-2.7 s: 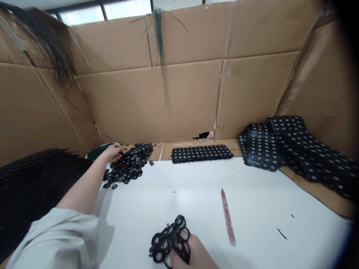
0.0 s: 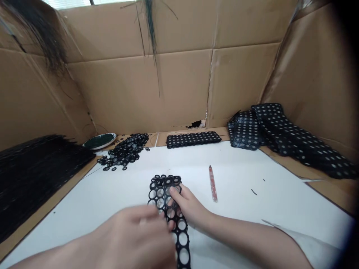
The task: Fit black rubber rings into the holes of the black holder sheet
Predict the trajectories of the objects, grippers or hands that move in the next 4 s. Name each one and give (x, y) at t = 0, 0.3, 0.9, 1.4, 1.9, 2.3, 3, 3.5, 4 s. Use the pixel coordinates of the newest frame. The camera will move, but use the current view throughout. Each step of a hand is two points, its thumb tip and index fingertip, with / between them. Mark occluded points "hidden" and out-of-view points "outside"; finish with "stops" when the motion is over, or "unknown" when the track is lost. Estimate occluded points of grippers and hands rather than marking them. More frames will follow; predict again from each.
black perforated holder sheet: (175, 228) (169, 229) (168, 223) (169, 222) (167, 221) (169, 225) (173, 224) (174, 223) (177, 226)
small black rubber rings: hidden hidden hidden (149, 169) (153, 172) (165, 182) (149, 170) (165, 188) (155, 176)
right hand: (170, 186)/(170, 194) (168, 190)/(166, 194) (168, 188)/(164, 195) (169, 188)/(165, 197) (170, 191)/(166, 199) (166, 191)/(165, 193) (165, 197)/(169, 202) (168, 189)/(170, 198) (172, 184)/(171, 192)

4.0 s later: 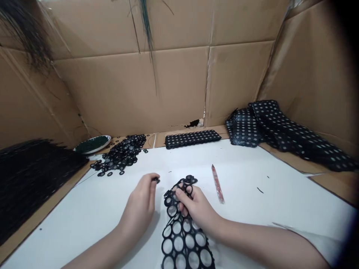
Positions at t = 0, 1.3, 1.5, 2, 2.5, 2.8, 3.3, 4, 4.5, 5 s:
black perforated holder sheet: (184, 235) (187, 252) (187, 253) (186, 250) (187, 247) (187, 244) (187, 247) (181, 258) (180, 259) (182, 255)
small black rubber rings: (156, 180) (169, 196) (169, 199) (161, 183) (163, 188) (163, 192) (161, 198) hidden hidden (162, 200)
left hand: (154, 182)/(158, 180) (175, 199)/(175, 198) (178, 203)/(176, 200) (159, 183)/(164, 184) (162, 181)/(164, 192) (150, 175)/(153, 177) (171, 194)/(165, 201) (165, 187)/(163, 191) (168, 190)/(170, 201) (173, 201)/(167, 198)
right hand: (176, 188)/(175, 196) (177, 195)/(176, 191) (177, 197)/(175, 191) (177, 206)/(170, 198) (179, 204)/(168, 195) (181, 202)/(170, 192) (179, 203)/(168, 193) (169, 227)/(165, 210) (171, 231)/(163, 218) (173, 225)/(162, 212)

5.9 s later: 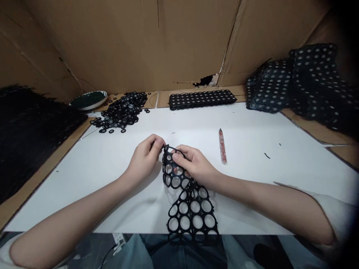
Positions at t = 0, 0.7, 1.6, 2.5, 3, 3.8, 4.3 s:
small black rubber rings: hidden (169, 157) (158, 143) (170, 150) (171, 154) hidden hidden
left hand: (161, 139)/(163, 147) (178, 158)/(176, 159) (162, 145)/(164, 145) (170, 153)/(173, 147) (178, 160)/(174, 153) (168, 149)/(166, 153) (162, 135)/(157, 145)
right hand: (172, 157)/(172, 160) (175, 156)/(176, 160) (176, 154)/(174, 153) (175, 154)/(173, 155) (175, 155)/(175, 157) (169, 166)/(174, 170) (171, 157)/(173, 162)

